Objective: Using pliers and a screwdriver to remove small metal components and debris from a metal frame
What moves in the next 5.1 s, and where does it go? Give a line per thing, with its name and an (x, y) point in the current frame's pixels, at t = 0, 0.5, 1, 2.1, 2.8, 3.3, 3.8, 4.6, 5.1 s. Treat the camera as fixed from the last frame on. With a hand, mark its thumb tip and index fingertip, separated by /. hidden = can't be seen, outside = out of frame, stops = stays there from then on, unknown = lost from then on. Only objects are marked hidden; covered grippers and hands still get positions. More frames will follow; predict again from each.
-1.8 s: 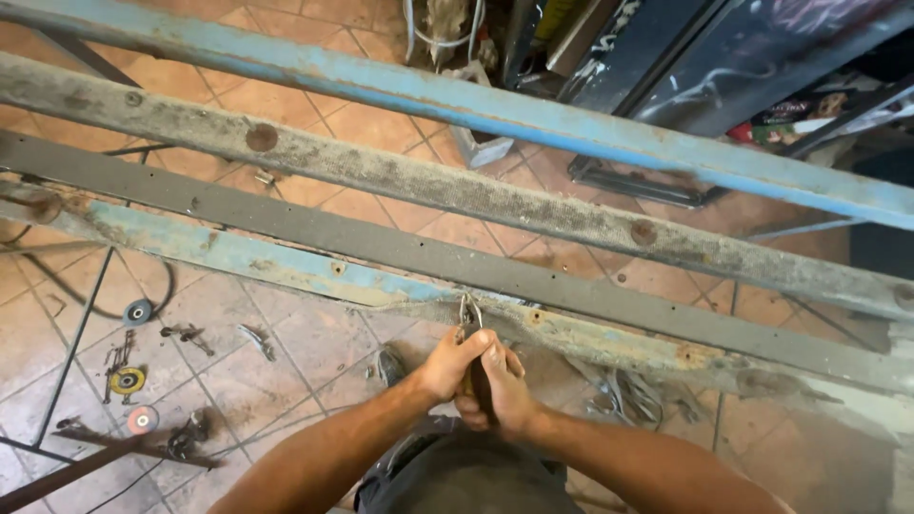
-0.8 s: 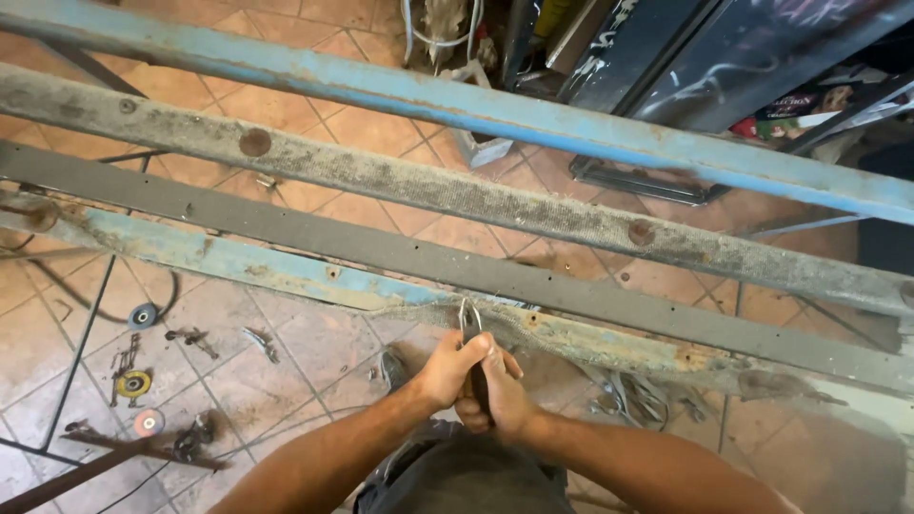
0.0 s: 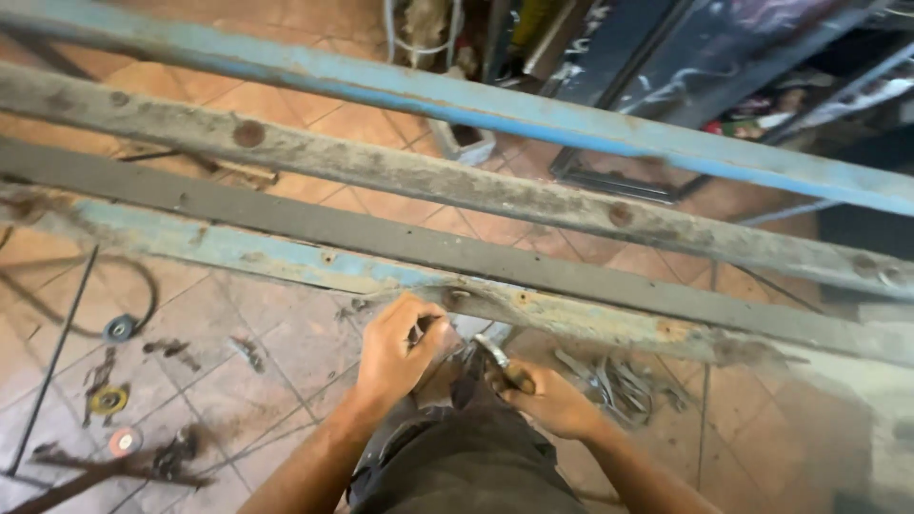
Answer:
yellow-handled pliers: (501, 364) (546, 416) (684, 447) (758, 386) (746, 382) (733, 375) (768, 385) (740, 379) (791, 417)
small dark rusty screws: (418, 331) (507, 397) (690, 383) hidden hidden hidden hidden hidden (713, 395)
left hand: (441, 319)/(441, 322) (530, 408)/(529, 413) (710, 397)/(697, 384) (764, 366)/(748, 365) (778, 389)/(777, 407) (786, 381)/(789, 409) (815, 386)/(815, 408) (796, 380)/(787, 405) (740, 392)/(734, 393)
right hand: (497, 389)/(501, 391) (525, 441)/(520, 428) (668, 463)/(656, 454) (743, 411)/(729, 404) (754, 379)/(718, 406) (740, 387)/(703, 430) (799, 401)/(711, 407) (733, 377)/(697, 374) (787, 440)/(772, 447)

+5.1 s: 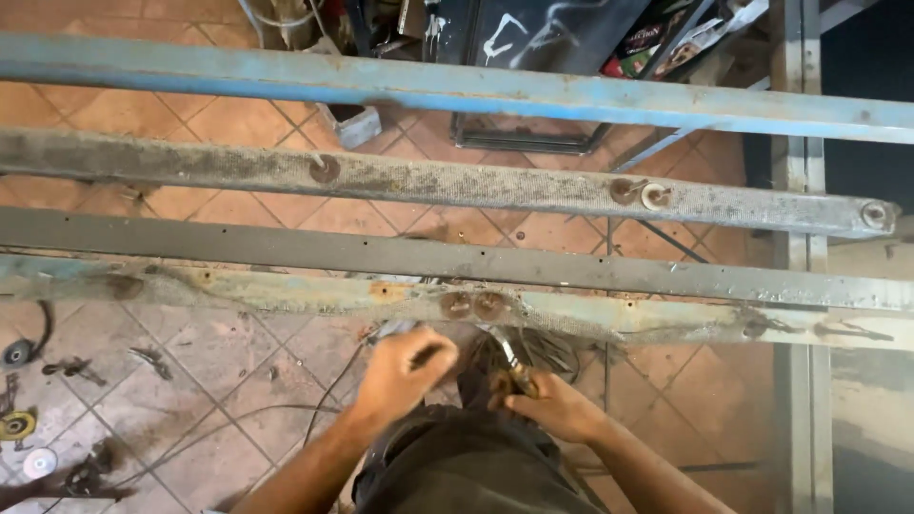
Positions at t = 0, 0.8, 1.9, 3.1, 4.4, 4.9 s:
yellow-handled pliers: (516, 370) (512, 378) (532, 380) (518, 386) (521, 360) (500, 331)
small dark rusty screws: (423, 356) hidden hidden hidden (466, 320) (468, 324)
left hand: (450, 349)/(453, 350) (438, 281)/(446, 285) (419, 300)/(415, 289) (504, 303)/(505, 299) (487, 321)/(480, 315) (485, 329)/(479, 318)
right hand: (506, 396)/(492, 405) (504, 411)/(485, 391) (526, 409)/(505, 391) (518, 416)/(499, 413) (522, 398)/(518, 395) (477, 367)/(474, 371)

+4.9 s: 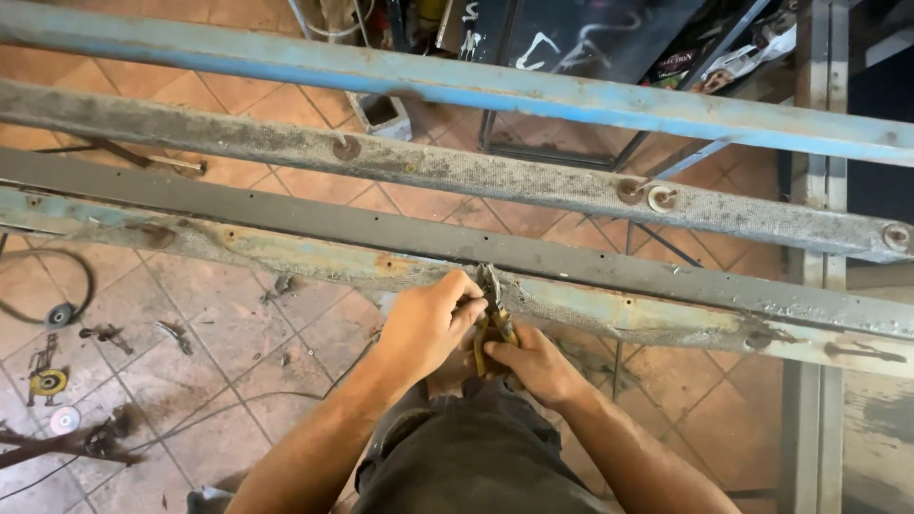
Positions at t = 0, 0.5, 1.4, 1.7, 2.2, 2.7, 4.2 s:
yellow-handled pliers: (494, 314) (494, 314) (499, 323) (499, 319) (497, 313) (529, 363) (735, 429)
rusty screw with mesh scrap: (761, 336) (761, 336) (761, 336) (761, 336) (761, 336) (761, 336) (743, 331)
left hand: (478, 308)/(473, 297) (494, 321)/(503, 320) (521, 319)/(520, 342) (520, 335)/(529, 348) (518, 309)/(522, 342) (532, 365)/(542, 352) (746, 335)/(745, 326)
right hand: (469, 346)/(466, 351) (488, 328)/(475, 345) (515, 340)/(489, 347) (515, 336)/(486, 376) (509, 333)/(498, 333) (516, 386)/(511, 403) (721, 455)/(713, 431)

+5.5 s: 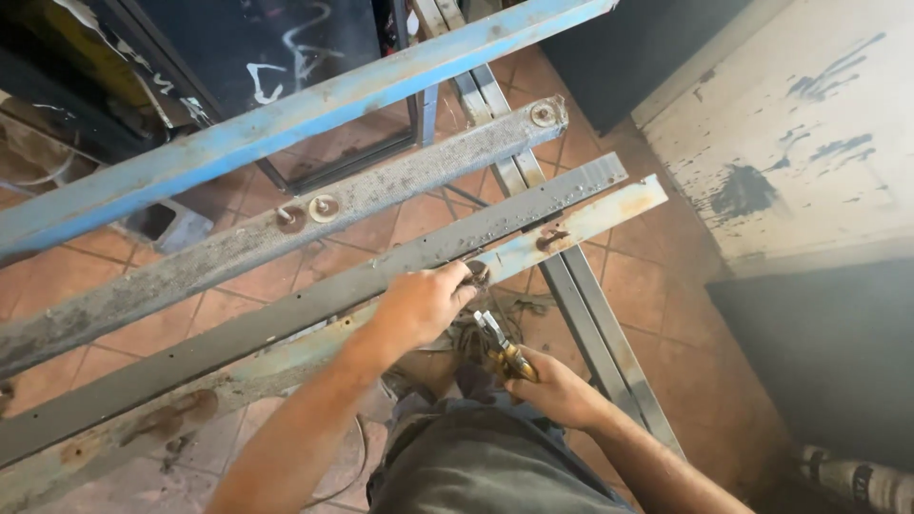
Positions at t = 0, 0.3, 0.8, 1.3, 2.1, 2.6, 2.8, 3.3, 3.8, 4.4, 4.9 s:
yellow-handled pliers: (507, 351) (508, 350) (514, 342) (498, 322) (482, 306) (485, 311) (486, 311) (489, 313) (490, 307) (487, 307) (499, 311)
left hand: (471, 293)/(461, 284) (467, 290)/(478, 289) (473, 288)/(472, 305) (468, 290)/(455, 281) (495, 297)/(521, 321) (501, 303)/(534, 335) (503, 296)/(526, 336) (501, 299)/(518, 328) (504, 322)/(529, 331) (504, 301)/(519, 326) (494, 313)/(475, 293)
right hand: (508, 383)/(509, 382) (509, 384)/(501, 378) (515, 371)/(510, 370) (497, 355)/(480, 347) (493, 311)/(464, 343) (508, 305)/(478, 368) (516, 302)/(483, 371) (499, 311)/(459, 329) (498, 310)/(483, 363) (494, 304)/(479, 361) (493, 336)/(484, 354)

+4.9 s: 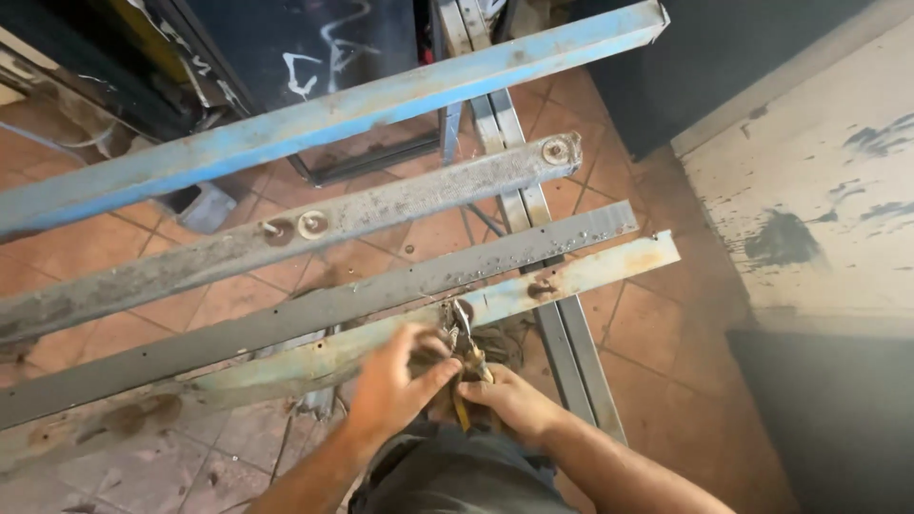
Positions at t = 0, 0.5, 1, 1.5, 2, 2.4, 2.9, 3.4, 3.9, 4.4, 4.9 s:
yellow-handled pliers: (468, 357) (450, 365) (451, 357) (447, 357) (448, 354) (450, 357) (455, 357) (451, 359) (459, 381) (472, 380) (464, 399)
rusty screw with mesh scrap: (451, 328) (452, 333) (442, 337) (435, 328) (432, 325) hidden hidden hidden (406, 324) (429, 333) (426, 334)
left hand: (458, 362)/(446, 334) (446, 341)/(448, 329) (438, 340)/(437, 332) (422, 334)/(429, 325) (422, 334)/(425, 331) (423, 340)/(425, 338) (433, 357)/(428, 346) (424, 351)/(423, 346) (410, 334)/(410, 323) (419, 346)/(422, 340) (419, 340)/(415, 340)
right hand: (456, 385)/(446, 400) (434, 406)/(417, 368) (427, 395)/(415, 374) (436, 397)/(417, 372) (442, 396)/(419, 376) (447, 403)/(430, 382) (443, 386)/(434, 388) (445, 410)/(435, 394) (464, 422)/(443, 404) (474, 417)/(473, 406) (479, 411)/(465, 438)

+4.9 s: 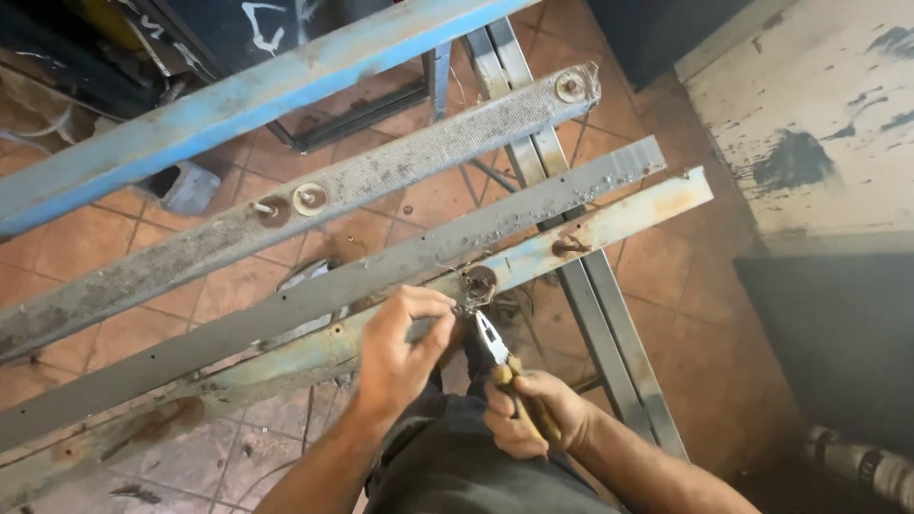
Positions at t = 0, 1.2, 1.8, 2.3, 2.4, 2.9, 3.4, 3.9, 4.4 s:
yellow-handled pliers: (501, 370) (499, 359) (506, 343) (512, 348) (515, 349) (506, 350) (516, 350) (498, 336) (496, 338)
rusty screw with mesh scrap: (457, 308) (441, 316) (458, 306) (453, 301) (436, 306) (465, 296) (464, 292) (448, 299) (449, 303)
left hand: (450, 316)/(446, 316) (435, 316)/(428, 299) (479, 316)/(460, 293) (448, 303)/(446, 316) (432, 299)/(434, 313) (476, 299)/(474, 282) (466, 301)/(466, 304) (447, 311)/(449, 300) (452, 313)/(446, 307)
right hand: (519, 381)/(507, 409) (515, 392)/(492, 354) (509, 368)/(505, 327) (524, 381)/(511, 358) (525, 382)/(513, 365) (515, 379)/(498, 349) (521, 383)/(516, 375) (502, 373)/(494, 347) (501, 370)/(489, 330)

